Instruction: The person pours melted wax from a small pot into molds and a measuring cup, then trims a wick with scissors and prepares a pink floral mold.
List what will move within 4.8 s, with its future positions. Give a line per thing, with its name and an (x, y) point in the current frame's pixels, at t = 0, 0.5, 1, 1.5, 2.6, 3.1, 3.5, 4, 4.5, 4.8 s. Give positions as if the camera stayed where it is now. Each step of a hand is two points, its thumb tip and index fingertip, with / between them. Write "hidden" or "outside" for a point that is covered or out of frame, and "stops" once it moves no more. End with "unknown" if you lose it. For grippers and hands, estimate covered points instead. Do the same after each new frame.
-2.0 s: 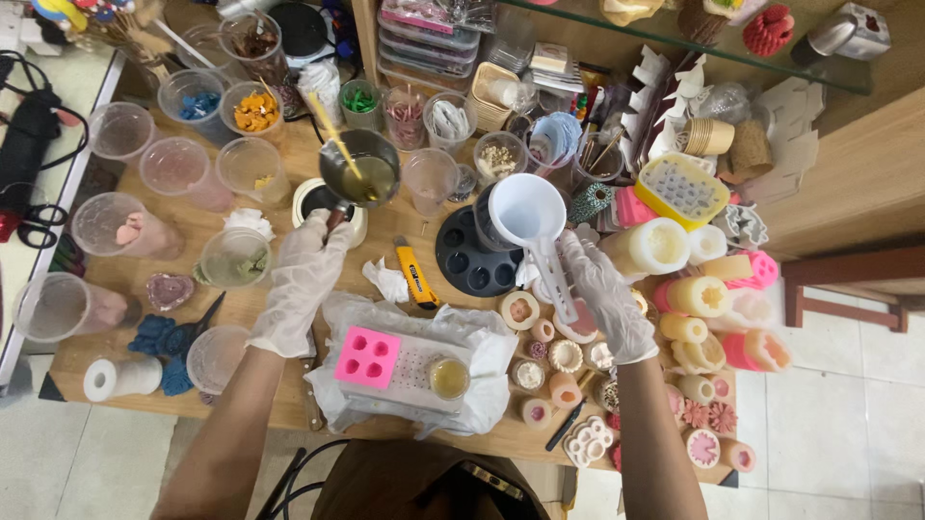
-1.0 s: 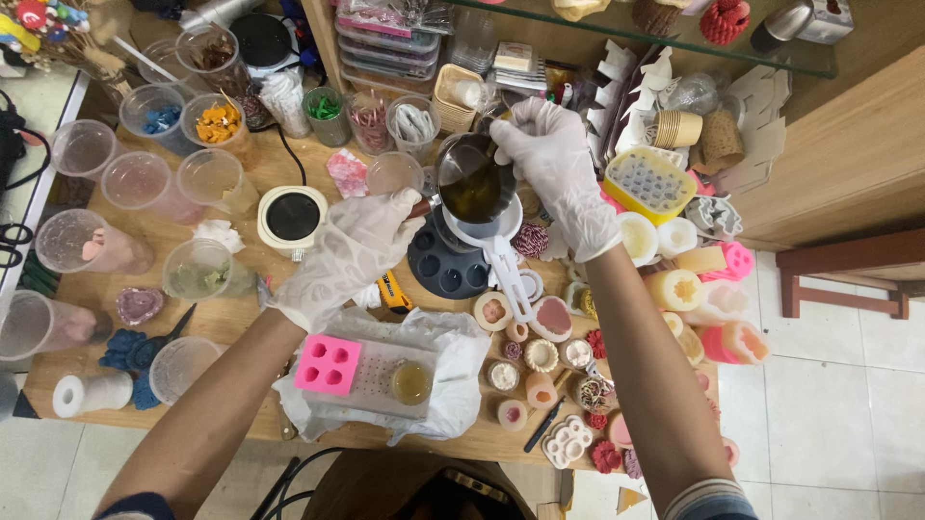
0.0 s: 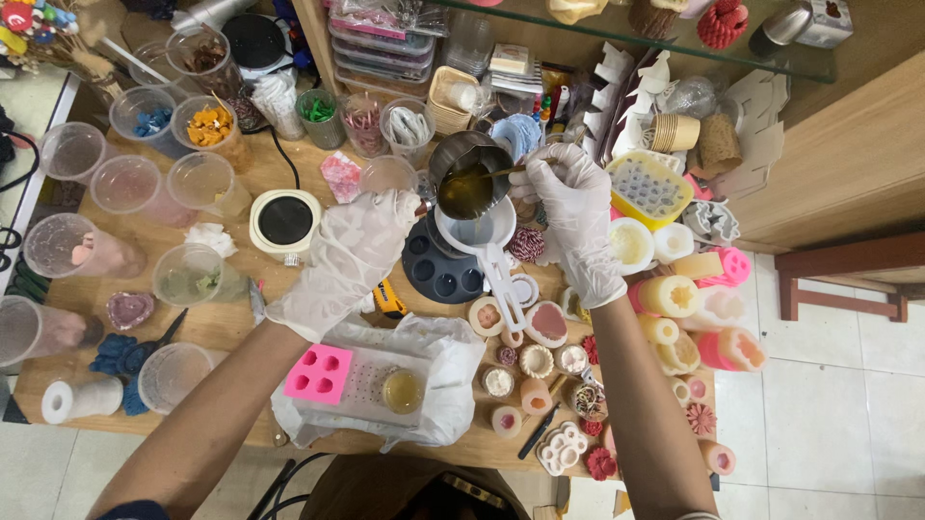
small steel pot with wooden handle: (468, 175) (470, 165) (467, 168) (433, 158) (282, 205) stops
wooden stirring stick: (502, 172) (504, 169) (504, 173) (473, 160) (294, 194) (289, 200) stops
white plastic funnel with handle: (476, 227) (476, 227) (476, 227) (476, 227) (472, 215) (502, 199) (442, 324) (415, 389) (410, 394) (406, 387)
left hand: (398, 218)/(406, 209) (399, 217)/(407, 205) (412, 216)/(406, 202) (390, 215)/(380, 210) (282, 248)/(273, 253) (293, 288)/(252, 236) (417, 396)/(375, 295) (427, 423)/(379, 344) (421, 416)/(377, 349) (417, 417)/(381, 349)
right hand: (535, 161)/(530, 161) (539, 163)/(534, 161) (536, 161)/(532, 161) (568, 172)/(534, 183) (491, 267)/(501, 254) (524, 272)/(534, 248) (499, 374)/(502, 342) (466, 423)/(472, 396) (450, 393)/(473, 413) (440, 394)/(457, 390)

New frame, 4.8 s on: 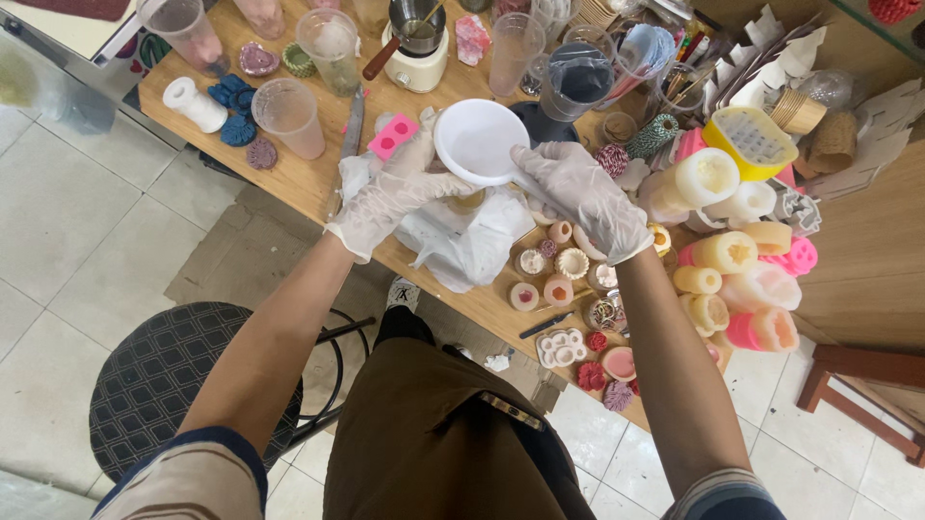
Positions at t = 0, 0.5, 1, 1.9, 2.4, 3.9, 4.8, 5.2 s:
white plastic funnel with handle: (481, 143) (481, 136) (483, 137) (484, 137) (483, 130) (483, 131) (483, 128) (482, 78)
left hand: (471, 189)/(467, 122) (477, 185)/(465, 110) (479, 184)/(469, 109) (480, 180)/(473, 109) (478, 180)/(470, 106) (477, 177)/(466, 107) (474, 181)/(462, 104) (420, 134)/(418, 70)
right hand: (512, 150)/(517, 178) (512, 155)/(538, 161) (515, 152)/(538, 155) (513, 151)/(536, 155) (524, 136)/(536, 139) (539, 148)/(534, 143) (527, 164)/(537, 154) (540, 109)/(537, 95)

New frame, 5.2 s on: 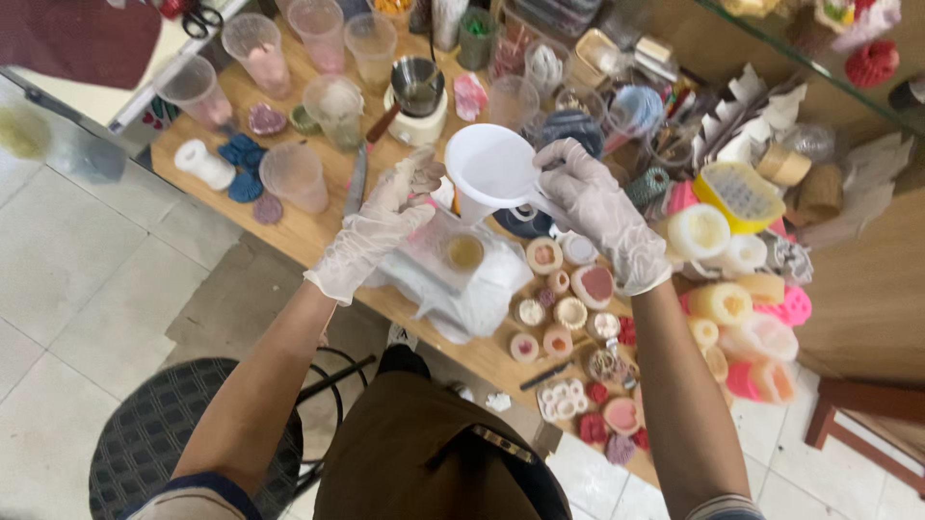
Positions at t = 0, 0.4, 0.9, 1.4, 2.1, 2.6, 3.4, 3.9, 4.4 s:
white plastic funnel with handle: (491, 166) (439, 20) (431, 33) (436, 46) (432, 37) (430, 39) (429, 51) (429, 50) (443, 58)
left hand: (430, 208)/(428, 149) (427, 81)/(411, 1) (432, 72)/(419, 21) (434, 80)/(420, 35) (431, 76)/(419, 31) (432, 79)/(418, 20) (428, 90)/(406, 24) (423, 88)/(401, 17) (389, 93)/(384, 35)
right hand: (545, 188)/(542, 176) (482, 33)/(483, 37) (452, 47)/(469, 60) (453, 56)/(465, 69) (445, 39)/(467, 44) (457, 43)/(450, 76) (450, 81)/(467, 80) (452, 79)/(472, 77) (459, 91)/(475, 93)

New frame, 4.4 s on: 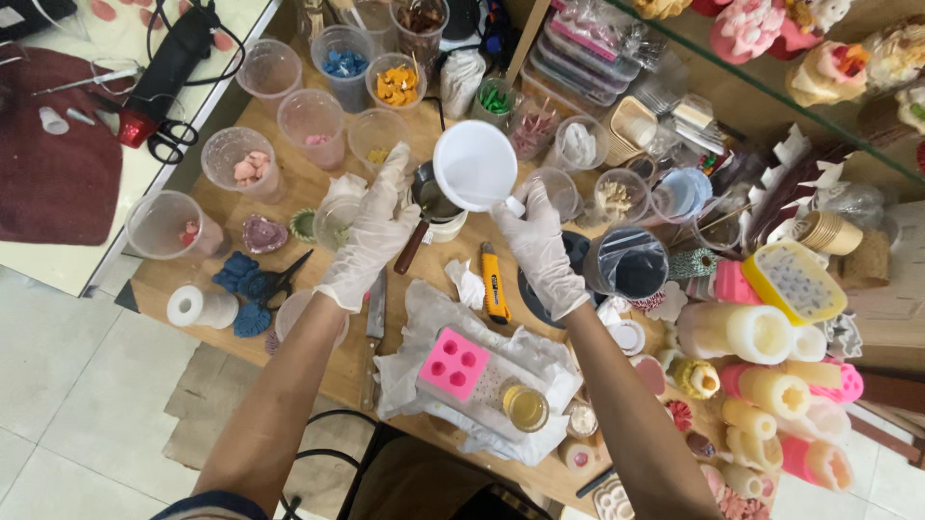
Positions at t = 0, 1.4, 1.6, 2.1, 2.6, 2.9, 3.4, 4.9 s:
white plastic funnel with handle: (476, 166) (467, 169) (460, 171) (466, 171) (512, 147) (724, 235) (651, 269) (656, 293)
left hand: (412, 207)/(402, 146) (407, 203)/(409, 164) (408, 206)/(409, 167) (408, 208)/(414, 162) (411, 204)/(415, 170) (411, 210)/(415, 172) (443, 281)/(451, 243) (496, 426)/(485, 380)
right hand: (498, 205)/(517, 206) (504, 208)/(511, 211) (494, 204)/(504, 207) (494, 209)/(498, 204) (538, 195)/(539, 184) (742, 298)/(746, 271) (649, 307)/(678, 280) (512, 421)/(528, 376)

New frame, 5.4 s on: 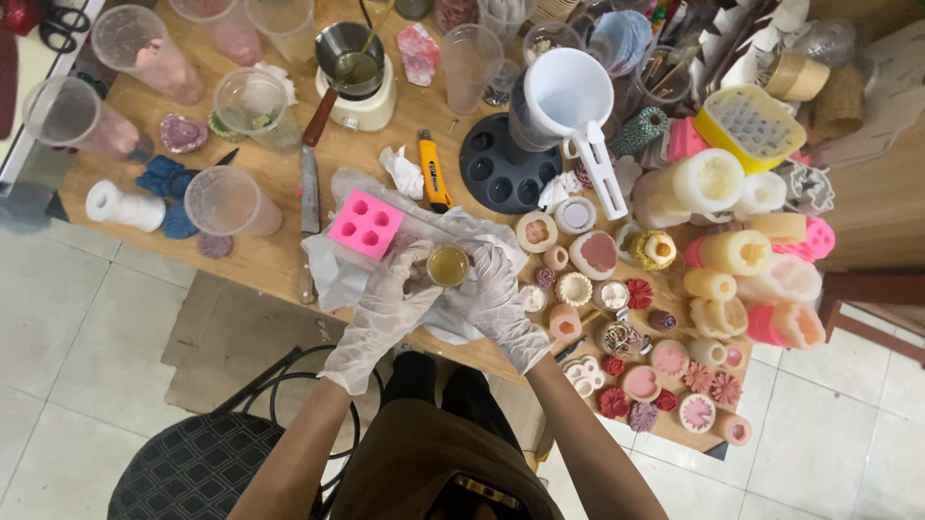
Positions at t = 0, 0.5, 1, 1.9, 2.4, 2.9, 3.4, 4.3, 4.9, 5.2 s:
small glass jar of yellow wax: (448, 266) (474, 277) (582, 305) (772, 407) (803, 400) (794, 391) (780, 383) (770, 367) (756, 361) (758, 359)
left hand: (439, 290)/(428, 247) (464, 303)/(458, 258) (562, 326)/(572, 281) (745, 417)/(772, 379) (771, 404)/(804, 377) (763, 395)/(791, 369) (745, 388)/(772, 357) (740, 364)/(753, 344) (718, 355)/(736, 329) (727, 362)/(757, 335)
right hand: (443, 291)/(460, 245) (471, 302)/(487, 258) (567, 330)/(597, 287) (738, 421)/(783, 396) (774, 414)/(811, 389) (770, 404)/(798, 380) (762, 396)/(788, 369) (750, 379)/(778, 352) (734, 376)/(762, 349) (738, 375)/(769, 344)

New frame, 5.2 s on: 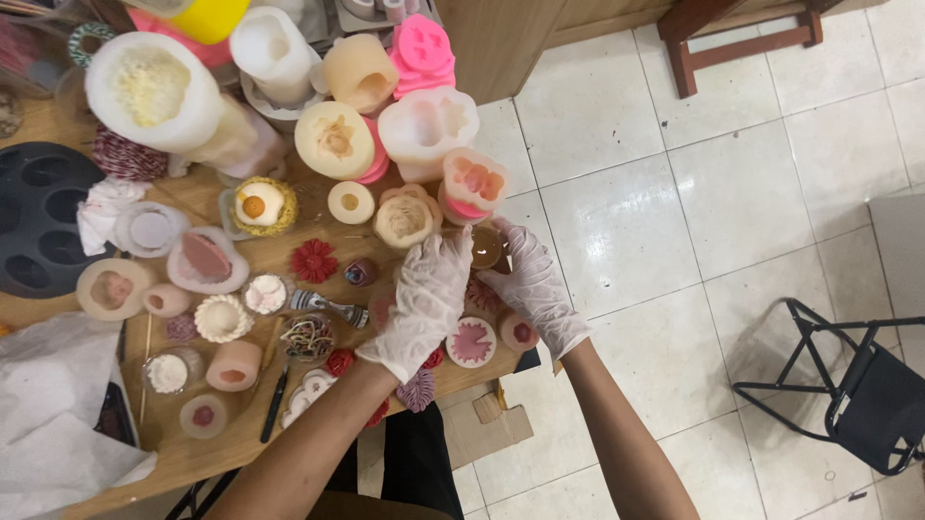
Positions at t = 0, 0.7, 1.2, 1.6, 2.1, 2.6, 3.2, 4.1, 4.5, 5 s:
small glass jar of yellow wax: (486, 246) (458, 252) (458, 252) (458, 252) (458, 252) (461, 246) (462, 243) (455, 242) stops
small beige cylindrical mold: (415, 267) (415, 267) (415, 267) (381, 256) (353, 247) (323, 236) stops
small round pink mold: (446, 246) (446, 246) (446, 246) (446, 246) (446, 246) hidden hidden (385, 253) (375, 254) (375, 254)
left hand: (451, 271)/(462, 223) (242, 393)/(222, 355) (370, 313)/(353, 253) (391, 276)/(372, 247) (315, 232)/(266, 202) (431, 259)/(445, 227) (424, 259)/(438, 226) (388, 271)/(380, 232) (318, 309)/(293, 266) (238, 416)/(221, 390)
right hand: (480, 274)/(492, 220) (489, 286)/(523, 241) (422, 288)/(429, 251) (453, 301)/(462, 284) (478, 276)/(498, 221) (472, 258)/(479, 213) (469, 260)/(478, 218) (478, 272)/(498, 226) (402, 366)/(407, 339) (398, 382)/(371, 340)

